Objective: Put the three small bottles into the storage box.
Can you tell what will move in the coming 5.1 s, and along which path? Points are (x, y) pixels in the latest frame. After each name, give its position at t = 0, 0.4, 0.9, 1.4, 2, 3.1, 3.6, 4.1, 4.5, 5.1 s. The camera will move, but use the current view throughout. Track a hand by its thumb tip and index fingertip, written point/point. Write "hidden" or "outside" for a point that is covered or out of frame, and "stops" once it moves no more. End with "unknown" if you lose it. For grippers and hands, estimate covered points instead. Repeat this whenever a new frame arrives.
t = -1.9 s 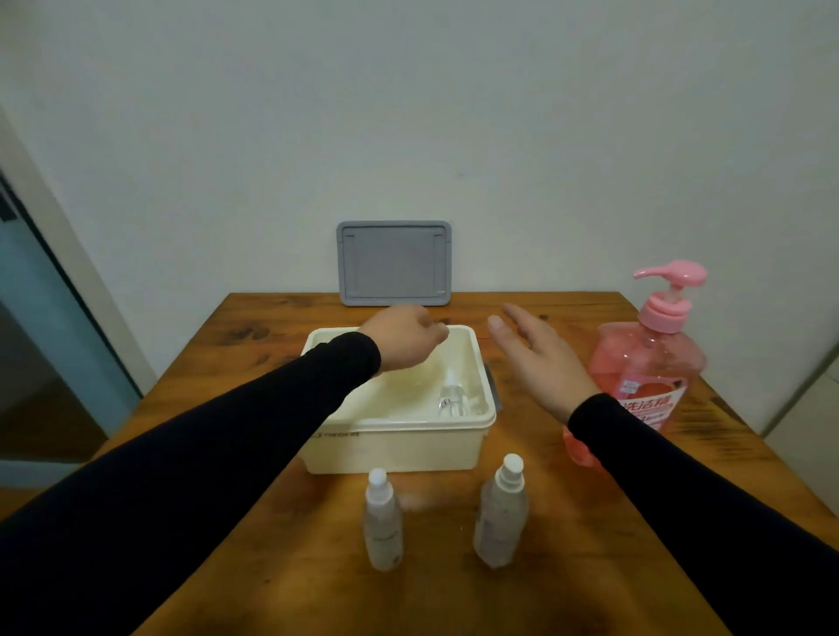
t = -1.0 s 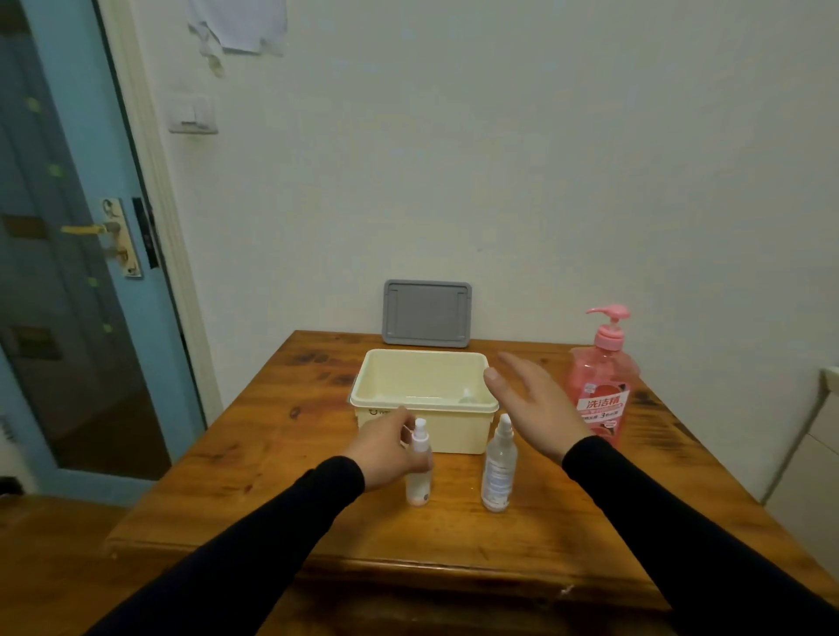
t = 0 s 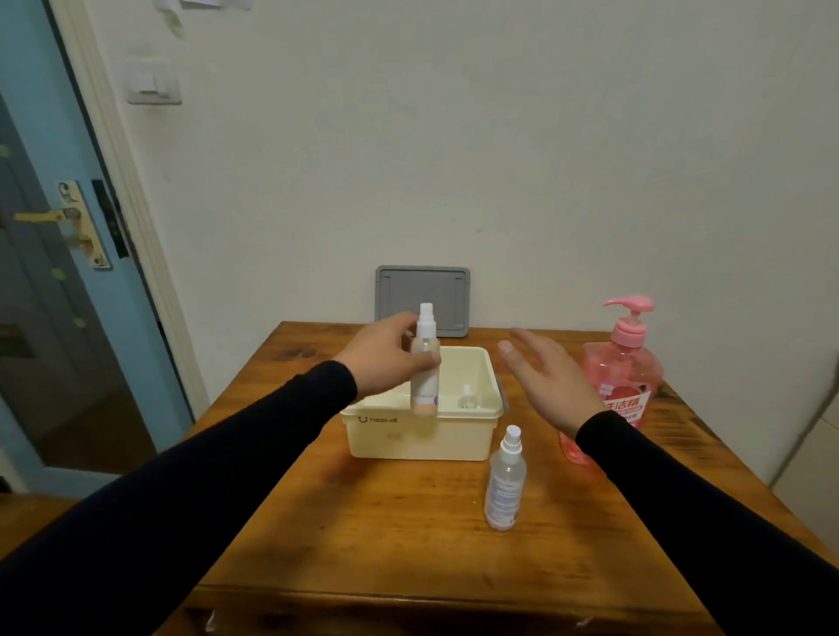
small spray bottle with white label: (425, 365) (435, 352) (442, 395) (448, 410) (448, 411) hidden (447, 405) stops
clear spray bottle with blue-printed label: (505, 483) (505, 483) (505, 483) (505, 483) (505, 483) (505, 483) (504, 482) (501, 476) (449, 367) (416, 384)
left hand: (440, 351)/(431, 332) (445, 342)/(437, 335) (450, 387)/(444, 386) (452, 403)/(448, 404) (445, 393)/(437, 399) (474, 392)/(480, 371) (525, 487)/(516, 450) (519, 476)/(514, 433) (460, 354)/(453, 330) (429, 365)/(421, 370)
right hand: (505, 344)/(511, 323) (499, 331)/(506, 315) (493, 333)/(500, 324) (491, 337)/(496, 330) (492, 339)/(497, 331) (523, 361)/(528, 346) (532, 372)/(536, 356) (526, 371)/(529, 356) (516, 360)/(522, 347) (503, 345)/(508, 338)

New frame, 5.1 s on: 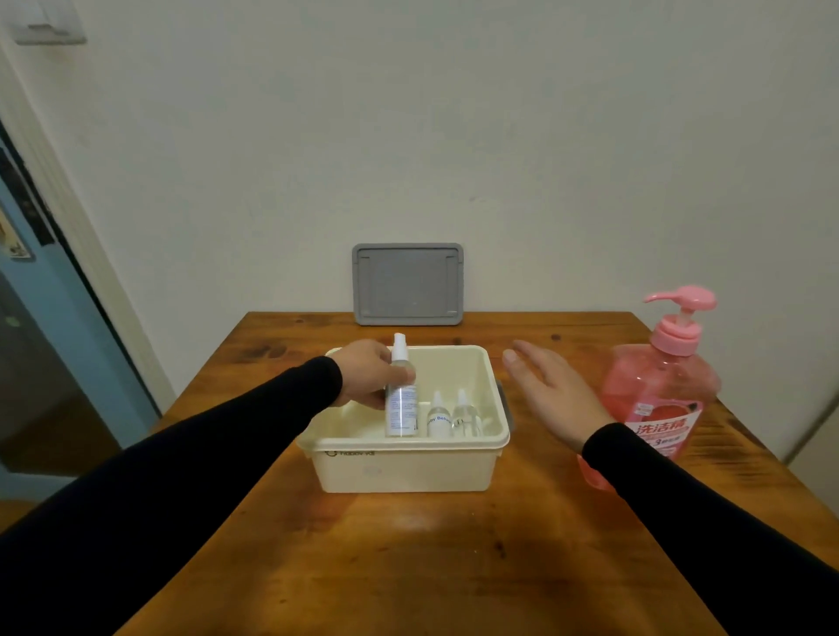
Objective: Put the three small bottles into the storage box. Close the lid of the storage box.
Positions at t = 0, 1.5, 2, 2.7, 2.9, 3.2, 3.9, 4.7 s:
clear spray bottle with blue-printed label: (401, 393) (409, 424) stops
gray plastic lid: (408, 283) (408, 283) (408, 283) (408, 283) (408, 283) (408, 284) (408, 243) (399, 345)
left hand: (415, 373)/(406, 378) (417, 382)/(397, 393) (376, 299)/(355, 292) (364, 286)/(344, 282) (364, 284)/(344, 282) (371, 280)/(359, 277) (355, 237)/(350, 234) (327, 323)/(334, 327)
right hand: (507, 351)/(511, 336) (500, 348)/(503, 333) (473, 314)/(486, 301) (447, 286)/(465, 280) (446, 281)/(467, 277) (445, 274)/(463, 271) (464, 231)/(458, 237) (477, 320)/(480, 316)

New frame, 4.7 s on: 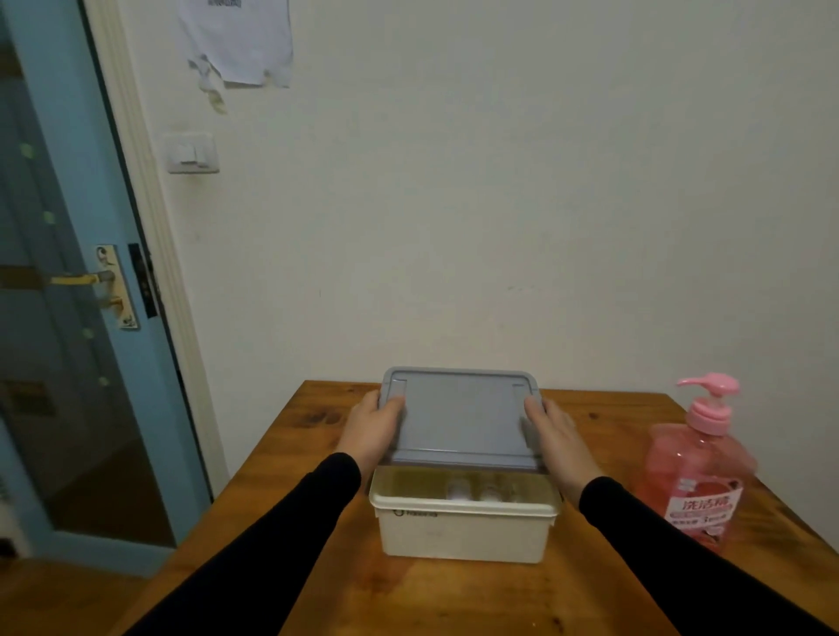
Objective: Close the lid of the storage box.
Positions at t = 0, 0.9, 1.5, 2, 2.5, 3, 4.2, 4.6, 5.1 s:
gray plastic lid: (460, 416) (462, 458) (460, 462) (462, 463) (462, 463) (463, 461) (462, 454) (460, 432) (458, 402)
cream storage box: (464, 510) (464, 510) (464, 510) (464, 510) (464, 510) (464, 510) (463, 519) (463, 497) (462, 461)
left hand: (399, 395)/(403, 398) (406, 446)/(393, 440) (415, 451)/(407, 426) (421, 453)/(389, 415) (424, 455)/(375, 452) (422, 449)/(384, 448) (434, 521)/(401, 435) (435, 487)/(406, 415) (439, 448)/(414, 391)
right hand: (529, 396)/(528, 393) (515, 447)/(517, 444) (506, 462)/(510, 427) (501, 458)/(524, 424) (501, 463)/(522, 471) (500, 459)/(525, 458) (493, 526)/(516, 438) (488, 493)/(511, 419) (483, 449)/(504, 391)

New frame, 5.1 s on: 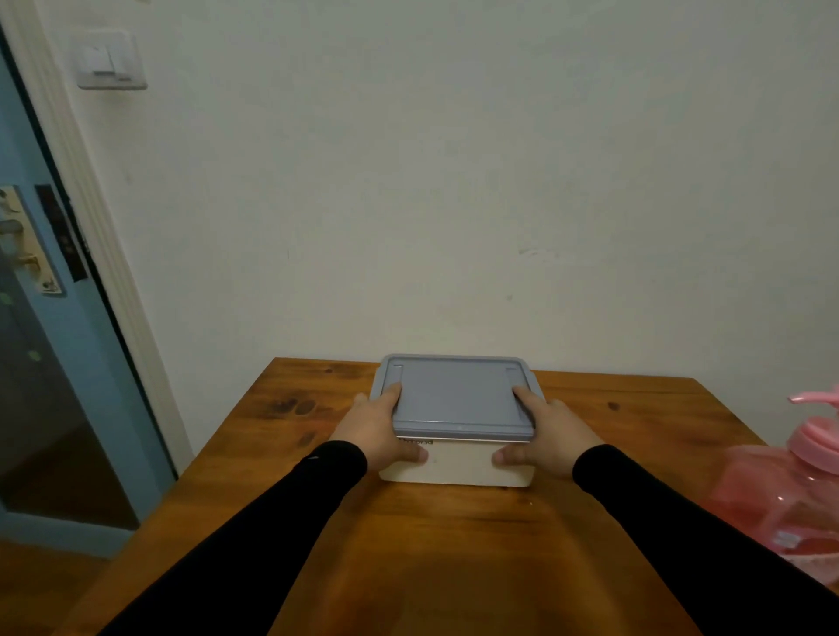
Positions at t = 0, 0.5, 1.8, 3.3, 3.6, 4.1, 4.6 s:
gray plastic lid: (456, 393) (453, 361) (453, 340) stops
cream storage box: (458, 456) (453, 413) (451, 385) stops
pink pump soap bottle: (780, 501) (780, 501) (780, 501) (720, 501) (716, 495) (632, 392) (572, 347)
left hand: (432, 452)/(402, 378) (431, 407)/(404, 349) (426, 368)/(400, 326) (476, 418)/(439, 377) (470, 411)/(435, 376) (454, 366)/(424, 345) (435, 328)/(416, 312)
right hand: (487, 455)/(513, 380) (479, 408)/(503, 354) (478, 378)/(508, 332) (728, 494)/outside (715, 490)/(805, 442) (613, 373)/(668, 340) (547, 323)/(593, 299)

